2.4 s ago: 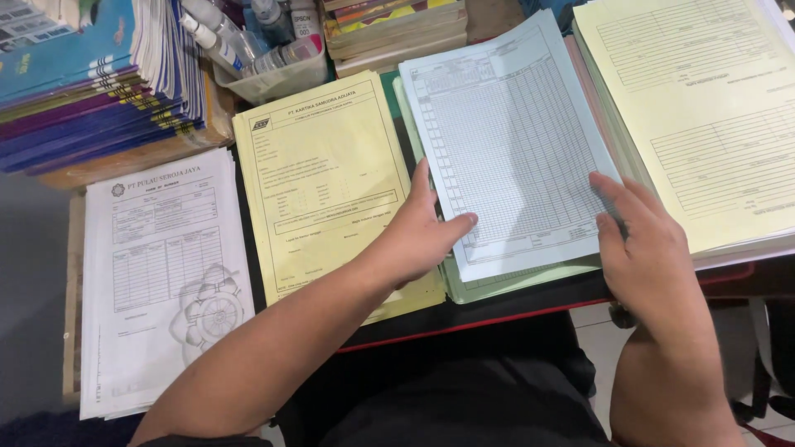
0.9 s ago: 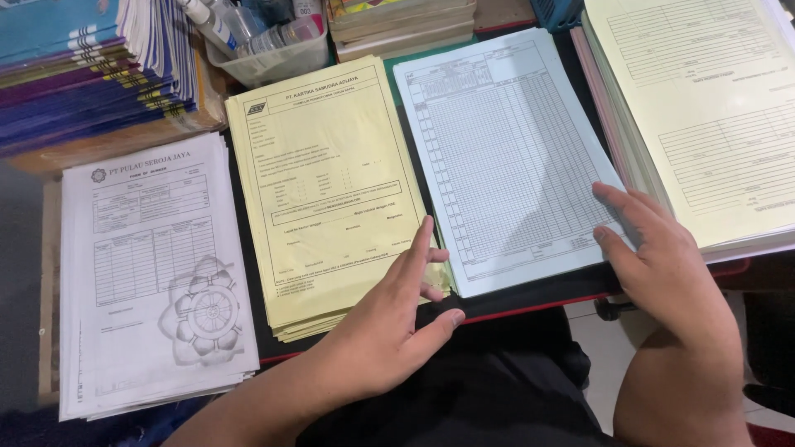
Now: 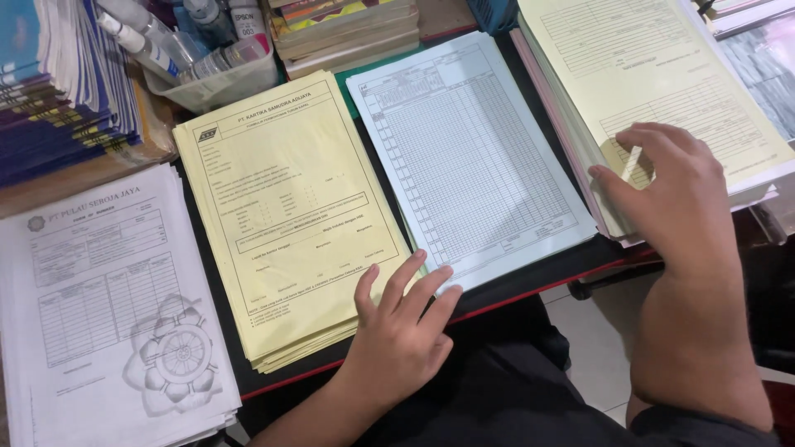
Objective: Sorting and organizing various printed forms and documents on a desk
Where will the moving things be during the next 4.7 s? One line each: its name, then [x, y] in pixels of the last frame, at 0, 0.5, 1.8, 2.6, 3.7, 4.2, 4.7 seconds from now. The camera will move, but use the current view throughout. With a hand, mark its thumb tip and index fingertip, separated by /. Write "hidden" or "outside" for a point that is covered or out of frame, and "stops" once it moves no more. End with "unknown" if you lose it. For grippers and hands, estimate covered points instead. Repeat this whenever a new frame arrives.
left hand: [433, 324]/[453, 295] [294, 351]/[326, 346] [294, 342]/[325, 338] stops
right hand: [597, 171]/[617, 143] [611, 157]/[617, 147] [618, 164]/[613, 142] [618, 168]/[594, 152] [618, 158]/[606, 141] [608, 170]/[606, 142] [632, 169]/[587, 155]

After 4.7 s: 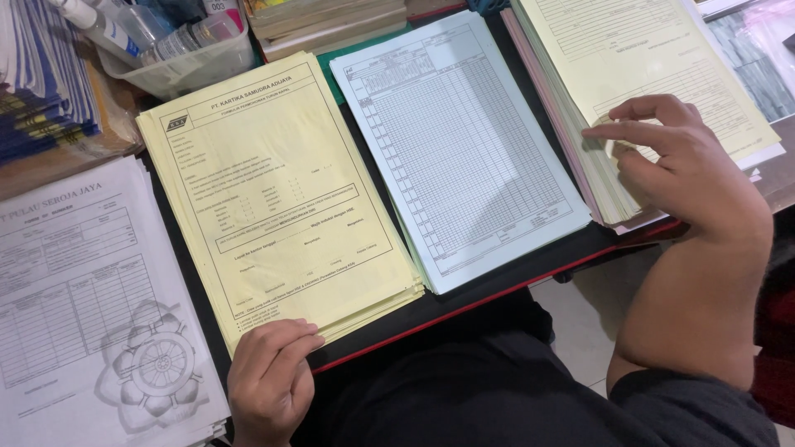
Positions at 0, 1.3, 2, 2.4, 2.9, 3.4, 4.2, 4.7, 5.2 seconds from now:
yellow form with two tables: [646, 68] [644, 68] [643, 66] [643, 66] [644, 68] [524, 103] [355, 206] [307, 221] [298, 235]
left hand: [289, 340]/[319, 341] [289, 340]/[320, 341] [290, 340]/[320, 340] [290, 340]/[320, 339] [289, 340]/[320, 340] [269, 342]/[279, 330] [296, 347]/[297, 346] [340, 346]/[339, 334] [308, 316]/[314, 311]
right hand: [633, 154]/[586, 140] [631, 141]/[605, 131] [634, 149]/[595, 141] [618, 150]/[598, 141] [630, 156]/[620, 127] [509, 207]/[505, 216] [468, 175]/[451, 189] [399, 234]/[361, 237] [364, 245]/[346, 230]

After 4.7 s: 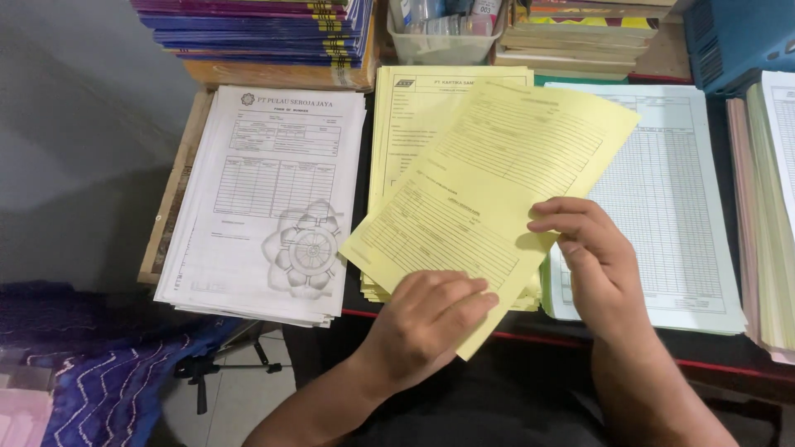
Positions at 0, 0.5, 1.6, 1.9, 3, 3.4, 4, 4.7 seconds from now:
yellow form with two tables: [491, 199] [471, 207] [456, 176] stops
light blue grid form: [783, 155] [783, 155] [783, 155] [783, 155] [783, 155] outside outside [676, 216]
left hand: [474, 309]/[488, 296] [450, 275]/[461, 271] [431, 287]/[449, 253] [435, 285]/[448, 248] [470, 292]/[463, 247] stops
right hand: [569, 245]/[533, 232] [532, 239]/[522, 220] [504, 294]/[499, 275] [507, 289]/[499, 276] [772, 199]/outside [784, 198]/outside outside [715, 246]/[690, 236]

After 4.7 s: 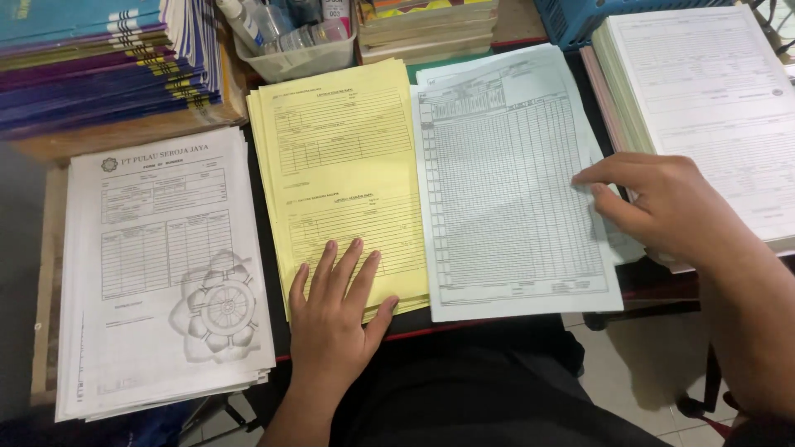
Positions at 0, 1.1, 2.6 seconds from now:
light blue grid form: [515, 189] [523, 168] [524, 165]
right hand: [594, 189]/[576, 183] [586, 182]/[586, 138] [604, 197]/[601, 186]

